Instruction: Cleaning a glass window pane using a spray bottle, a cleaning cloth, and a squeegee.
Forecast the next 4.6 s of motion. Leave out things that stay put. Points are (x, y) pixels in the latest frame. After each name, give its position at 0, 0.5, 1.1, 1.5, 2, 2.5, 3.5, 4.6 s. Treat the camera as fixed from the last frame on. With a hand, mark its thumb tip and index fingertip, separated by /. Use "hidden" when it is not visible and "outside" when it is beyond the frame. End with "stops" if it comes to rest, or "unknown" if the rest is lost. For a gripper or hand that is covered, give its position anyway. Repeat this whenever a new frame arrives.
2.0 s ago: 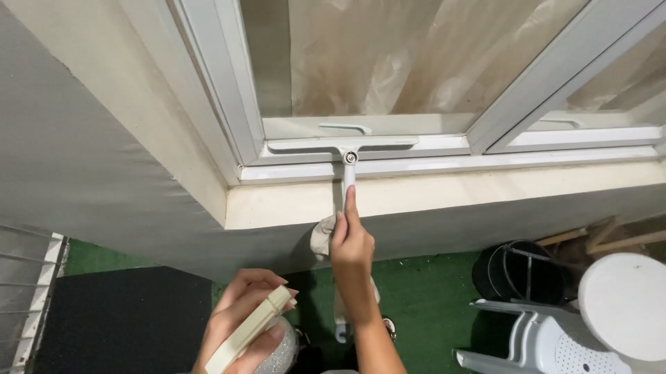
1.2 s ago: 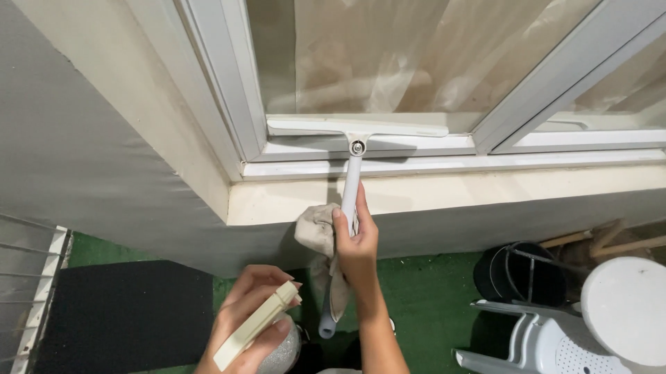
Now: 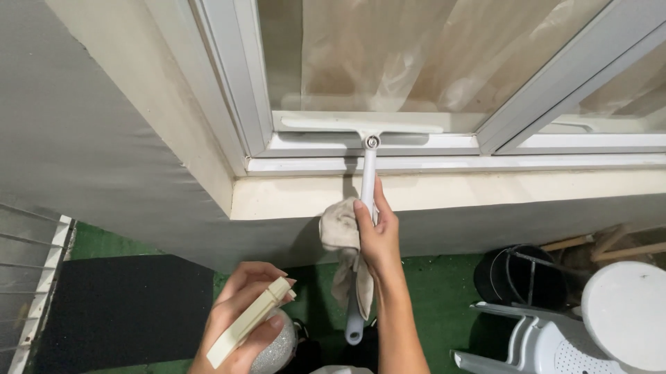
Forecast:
white squeegee with grey grip: (369, 166) (368, 157) (359, 173) (380, 143) (412, 131) (417, 149) (468, 65) (427, 73)
beige cleaning cloth: (340, 235) (336, 227) (333, 234) (347, 214) (380, 209) (387, 211) (421, 153) (383, 158)
clear spray bottle with cream trigger: (263, 332) (265, 335) (264, 339) (273, 341) (289, 338) (321, 314) (323, 296) (312, 305)
left hand: (280, 312)/(292, 303) (283, 316)/(293, 302) (280, 316)/(293, 306) (287, 322)/(298, 307) (298, 321)/(308, 311) (331, 300)/(335, 281) (338, 290)/(338, 274) (330, 300)/(333, 285)
right hand: (358, 202)/(376, 180) (354, 193)/(373, 167) (350, 204)/(364, 182) (369, 181)/(387, 154) (415, 171)/(417, 143) (422, 177)/(422, 155) (467, 110)/(470, 79) (426, 116)/(429, 88)

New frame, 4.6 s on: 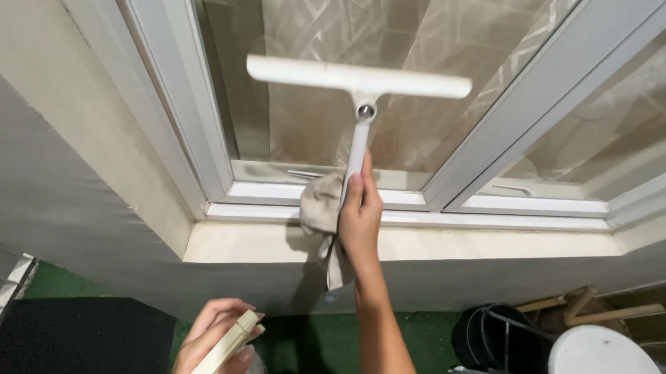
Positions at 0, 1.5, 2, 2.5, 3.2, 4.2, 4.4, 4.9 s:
white squeegee with grey grip: (360, 140) (410, 27) (412, 72) (434, 161) outside (415, 139) (444, 61) (405, 142)
beige cleaning cloth: (322, 210) (352, 114) (365, 156) (389, 183) (439, 67) (383, 196) (401, 125) (374, 189)
clear spray bottle with cream trigger: (234, 351) (199, 359) (215, 344) (281, 351) (403, 283) (366, 342) (373, 309) (358, 324)
left hand: (251, 347)/(260, 331) (213, 351)/(228, 331) (209, 320)/(229, 307) (316, 338)/(330, 313) (458, 250)/(463, 252) (397, 332)/(405, 315) (412, 286)/(421, 285) (386, 305)/(395, 305)
right hand: (357, 176)/(365, 153) (406, 49)/outside (409, 110)/(430, 68) (396, 164)/(449, 102) outside (402, 178)/(428, 136) (436, 103)/(463, 52) (398, 174)/(415, 141)

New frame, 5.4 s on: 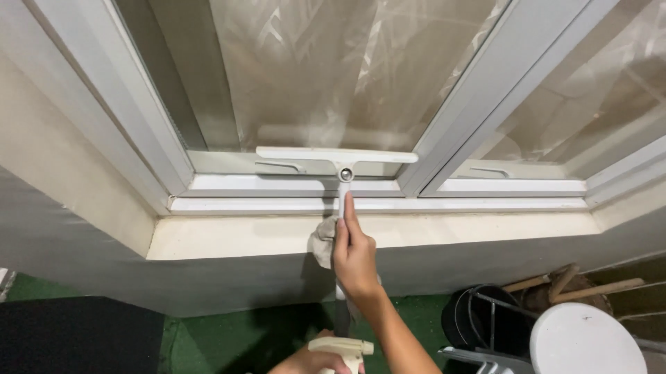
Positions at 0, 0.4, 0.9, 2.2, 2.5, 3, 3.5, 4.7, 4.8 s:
white squeegee with grey grip: (344, 195) (385, 23) (347, 109) (322, 189) (317, 210) (332, 186) (326, 211) (324, 132) (318, 133)
beige cleaning cloth: (324, 242) (342, 94) (316, 163) (296, 227) (295, 251) (307, 228) (310, 252) (294, 191) (287, 190)
clear spray bottle with cream trigger: (337, 356) (329, 292) (311, 311) (304, 337) (312, 353) (306, 348) (330, 359) (294, 341) (287, 337)
left hand: (348, 369)/(359, 363) (371, 277)/(385, 272) (347, 290)/(357, 289) (316, 335)/(330, 334) (320, 360)/(325, 343) (333, 341)/(343, 339) (342, 368)/(353, 366) (334, 336)/(330, 325) (323, 323)/(326, 305)
right hand: (343, 226)/(351, 194) (385, 55)/outside (341, 144)/(354, 104) (316, 213)/(327, 184) (312, 236)/(320, 206) (328, 211)/(339, 181) (324, 233)/(331, 204) (320, 165)/(334, 122) (310, 165)/(325, 124)

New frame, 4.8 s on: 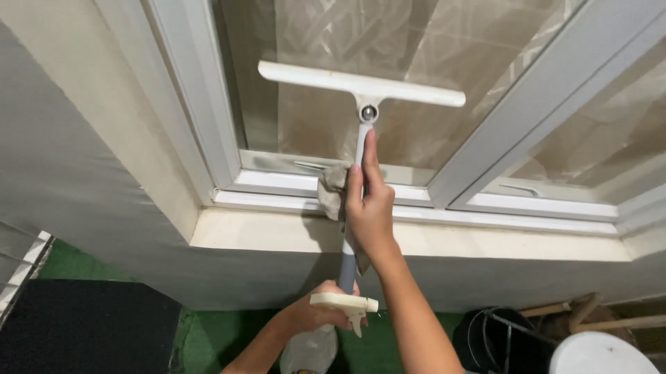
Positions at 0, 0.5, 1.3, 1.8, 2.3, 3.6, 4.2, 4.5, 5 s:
white squeegee with grey grip: (363, 142) (334, 204) (317, 192) (317, 209) (313, 212) (389, 63) (365, 60) (376, 60) (357, 45)
beige cleaning cloth: (333, 193) (313, 247) (290, 229) (292, 252) (291, 252) (317, 176) (304, 164) (313, 177) (296, 157)
clear spray bottle with cream trigger: (317, 335) (325, 359) (296, 341) (300, 366) (293, 361) (296, 301) (297, 297) (299, 323) (290, 301)
left hand: (353, 325)/(356, 308) (330, 365)/(346, 347) (305, 342)/(319, 341) (302, 373)/(321, 351) (297, 367)/(317, 348) (332, 298)/(355, 290) (326, 270)/(329, 243) (342, 306)/(343, 280) (313, 269)/(329, 243)
right hand: (357, 172)/(374, 134) (329, 227)/(342, 197) (311, 214)/(322, 184) (310, 232)/(321, 202) (308, 233)/(317, 205) (363, 142)/(400, 95) (340, 131)/(374, 88) (357, 142)/(388, 96) (332, 122)/(366, 74)

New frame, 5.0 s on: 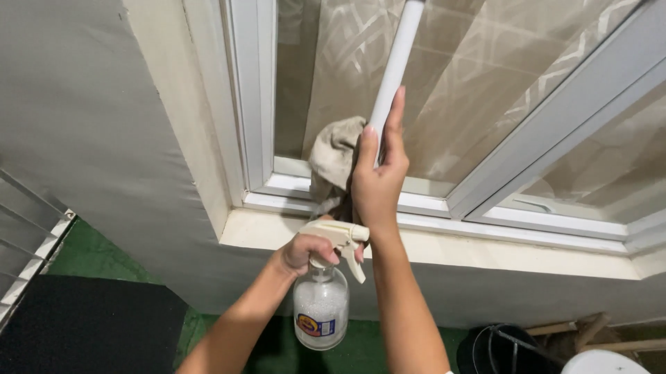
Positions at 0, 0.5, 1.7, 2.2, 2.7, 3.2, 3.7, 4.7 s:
white squeegee with grey grip: (396, 64) (408, 92) (422, 83) (381, 130) (358, 180) (377, 143) (342, 206) (341, 213)
beige cleaning cloth: (335, 161) (348, 190) (366, 173) (342, 202) (329, 255) (336, 219) (313, 267) (314, 268)
clear spray bottle with cream trigger: (322, 294) (329, 313) (347, 297) (335, 314) (322, 356) (320, 338) (301, 371) (291, 370)
left hand: (343, 265)/(358, 242) (348, 296)/(373, 291) (366, 282)/(395, 278) (348, 286)/(366, 287) (333, 345)/(357, 342) (331, 316)/(360, 313) (310, 350)/(337, 345) (307, 353)/(328, 353)
right hand: (370, 130)/(403, 90) (386, 161)/(413, 126) (412, 142)/(433, 106) (375, 180)/(386, 156) (357, 231)/(365, 208) (363, 201)/(381, 174) (334, 252)/(347, 226) (333, 255)/(346, 233)

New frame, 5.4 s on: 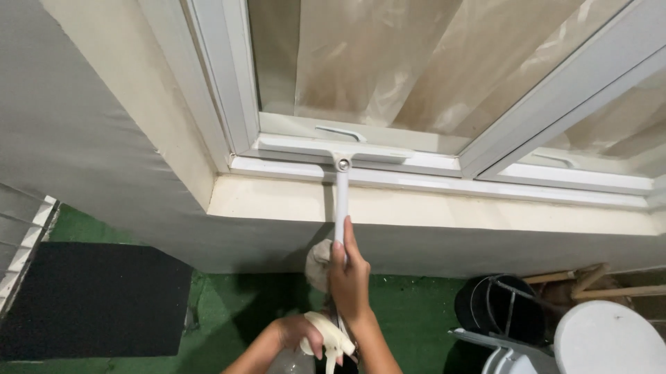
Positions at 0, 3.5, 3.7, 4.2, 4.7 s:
white squeegee with grey grip: (342, 195) (546, 187) (616, 188) outside (608, 25)
beige cleaning cloth: (319, 266) (470, 272) (515, 270) (548, 288) (519, 179)
clear spray bottle with cream trigger: (310, 351) (376, 328) (399, 314) (557, 153) (473, 248)
left hand: (319, 354)/(342, 357) (421, 343)/(442, 318) (434, 327)/(441, 311) (587, 127)/(594, 115) (498, 206)/(499, 179)
right hand: (339, 246)/(350, 219) (535, 253)/(516, 217) (566, 257)/(591, 223) (619, 274)/(632, 248) (581, 137)/(600, 73)

